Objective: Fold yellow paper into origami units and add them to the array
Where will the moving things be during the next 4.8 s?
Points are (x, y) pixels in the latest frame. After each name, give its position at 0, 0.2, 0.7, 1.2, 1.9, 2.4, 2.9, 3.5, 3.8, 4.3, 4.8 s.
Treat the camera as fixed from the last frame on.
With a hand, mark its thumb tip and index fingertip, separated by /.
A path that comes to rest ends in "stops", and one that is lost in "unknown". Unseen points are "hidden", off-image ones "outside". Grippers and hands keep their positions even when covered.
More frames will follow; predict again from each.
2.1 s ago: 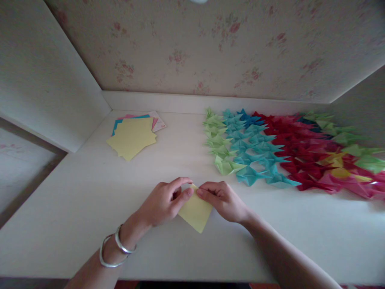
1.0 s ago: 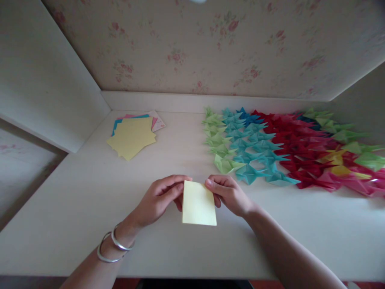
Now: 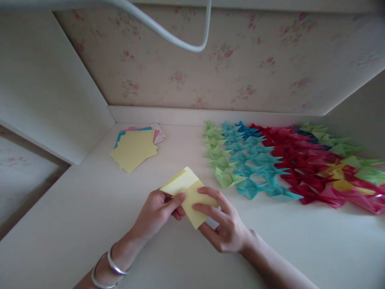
folded yellow origami paper: (190, 195) (188, 186) (185, 186) (190, 188) (190, 188) (189, 186) (188, 190) (192, 195) (186, 190) (181, 191) (193, 194)
left hand: (189, 194)/(185, 207) (188, 192)/(188, 202) (192, 197)/(194, 201) (194, 200)/(197, 203) (192, 197)/(193, 205) (192, 198)/(193, 204) (192, 199)/(193, 206) (194, 203)/(196, 212) (189, 197)/(190, 206) (179, 191)/(182, 187) (180, 196)/(184, 179)
right hand: (202, 219)/(194, 208) (202, 208)/(198, 206) (206, 193)/(204, 200) (206, 189)/(204, 194) (206, 191)/(209, 191) (206, 190)/(206, 188) (202, 194)/(202, 188) (193, 204)/(198, 188) (199, 197)/(201, 191) (212, 186)/(213, 178) (198, 210)/(195, 199)

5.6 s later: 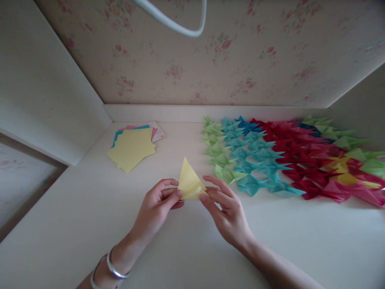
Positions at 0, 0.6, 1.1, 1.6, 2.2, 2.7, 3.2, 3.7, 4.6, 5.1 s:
folded yellow origami paper: (190, 183) (193, 183) (194, 188) (194, 188) (194, 191) (193, 188) (194, 187) (194, 188) (190, 187) (195, 196)
left hand: (183, 190)/(180, 184) (185, 196)/(187, 189) (189, 198)/(191, 194) (192, 199)/(194, 204) (193, 202)/(193, 210) (192, 197)/(192, 202) (194, 199)/(195, 198) (194, 200)/(197, 203) (187, 195)/(187, 204) (189, 197)/(186, 208)
right hand: (203, 197)/(197, 199) (206, 192)/(207, 205) (202, 191)/(201, 186) (202, 190)/(202, 186) (203, 191)/(202, 187) (198, 194)/(198, 187) (200, 194)/(202, 185) (201, 192)/(201, 185) (197, 200)/(200, 183) (216, 178)/(211, 174)

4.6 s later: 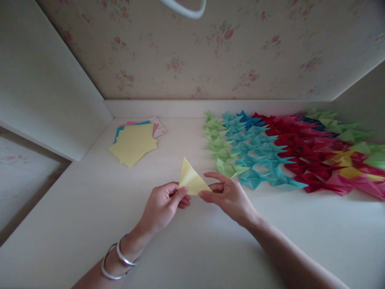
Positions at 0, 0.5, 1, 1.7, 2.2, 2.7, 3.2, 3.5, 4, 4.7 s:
folded yellow origami paper: (192, 181) (197, 189) (204, 188) (196, 196) (197, 197) (193, 204) (194, 202) (200, 199) (201, 212) (201, 212)
left hand: (189, 188)/(189, 197) (191, 189)/(189, 201) (192, 197)/(192, 192) (201, 202)/(201, 192) (196, 201)/(195, 189) (197, 195)/(194, 190) (192, 190)/(192, 187) (195, 194)/(195, 182) (196, 190)/(197, 197) (197, 192)/(198, 195)
right hand: (199, 193)/(202, 177) (217, 171)/(213, 167) (205, 184)/(201, 195) (198, 196)/(190, 180) (201, 193)/(196, 180) (195, 208)/(191, 185) (198, 200)/(194, 183) (205, 191)/(204, 177) (207, 201)/(195, 193) (210, 205)/(197, 186)

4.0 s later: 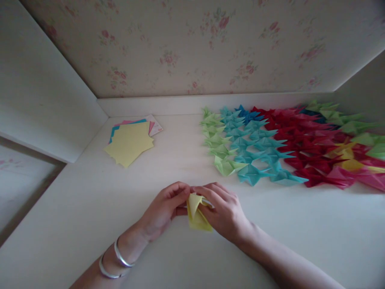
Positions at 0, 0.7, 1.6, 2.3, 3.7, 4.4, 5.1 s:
folded yellow origami paper: (199, 212) (199, 211) (201, 203) (196, 204) (189, 210) (193, 200) (193, 194)
left hand: (192, 189)/(194, 196) (193, 191)/(195, 194) (192, 192)/(192, 183) (188, 186)/(189, 185) (187, 184)/(185, 197) (179, 198)/(186, 183) (185, 205)/(187, 180)
right hand: (205, 200)/(192, 192) (208, 204)/(194, 185) (197, 206)/(201, 174) (203, 186)/(200, 188) (196, 194)/(192, 190) (216, 200)/(202, 186) (207, 194)/(200, 186)

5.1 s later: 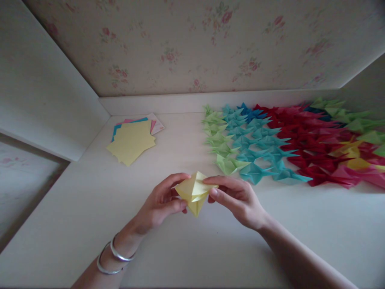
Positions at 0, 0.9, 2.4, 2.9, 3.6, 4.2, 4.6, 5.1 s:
folded yellow origami paper: (196, 193) (193, 191) (195, 195) (195, 197) (203, 196) (205, 195) (200, 193) (196, 190)
left hand: (187, 204)/(190, 178) (193, 205)/(197, 186) (192, 202)/(204, 192) (187, 199)/(200, 191) (189, 204)/(197, 191) (190, 204)/(195, 195) (187, 197)/(187, 193) (189, 190)/(192, 192)
right hand: (209, 192)/(202, 185) (203, 203)/(195, 189) (201, 204)/(194, 191) (207, 199)/(199, 192) (210, 200)/(204, 195) (214, 200)/(208, 193) (213, 199)/(210, 190) (205, 185)/(200, 189)

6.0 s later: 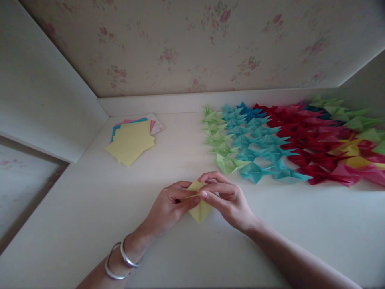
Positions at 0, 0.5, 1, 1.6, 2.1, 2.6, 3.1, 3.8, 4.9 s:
folded yellow origami paper: (199, 201) (197, 203) (189, 199) (193, 194) (195, 201) (191, 207) (193, 205) (193, 200) (197, 202)
left hand: (201, 199)/(209, 199) (204, 201)/(212, 200) (193, 191)/(198, 185) (191, 189)/(199, 186) (192, 190)/(196, 182) (188, 186)/(189, 182) (187, 185)/(188, 183) (186, 183)/(183, 180) (190, 186)/(189, 178)
right hand: (201, 193)/(196, 196) (199, 194)/(196, 192) (201, 190)/(197, 195) (203, 188)/(203, 193) (203, 193)/(206, 201) (196, 198)/(192, 203) (197, 189)/(198, 197) (202, 184)/(205, 181) (197, 194)/(195, 196)

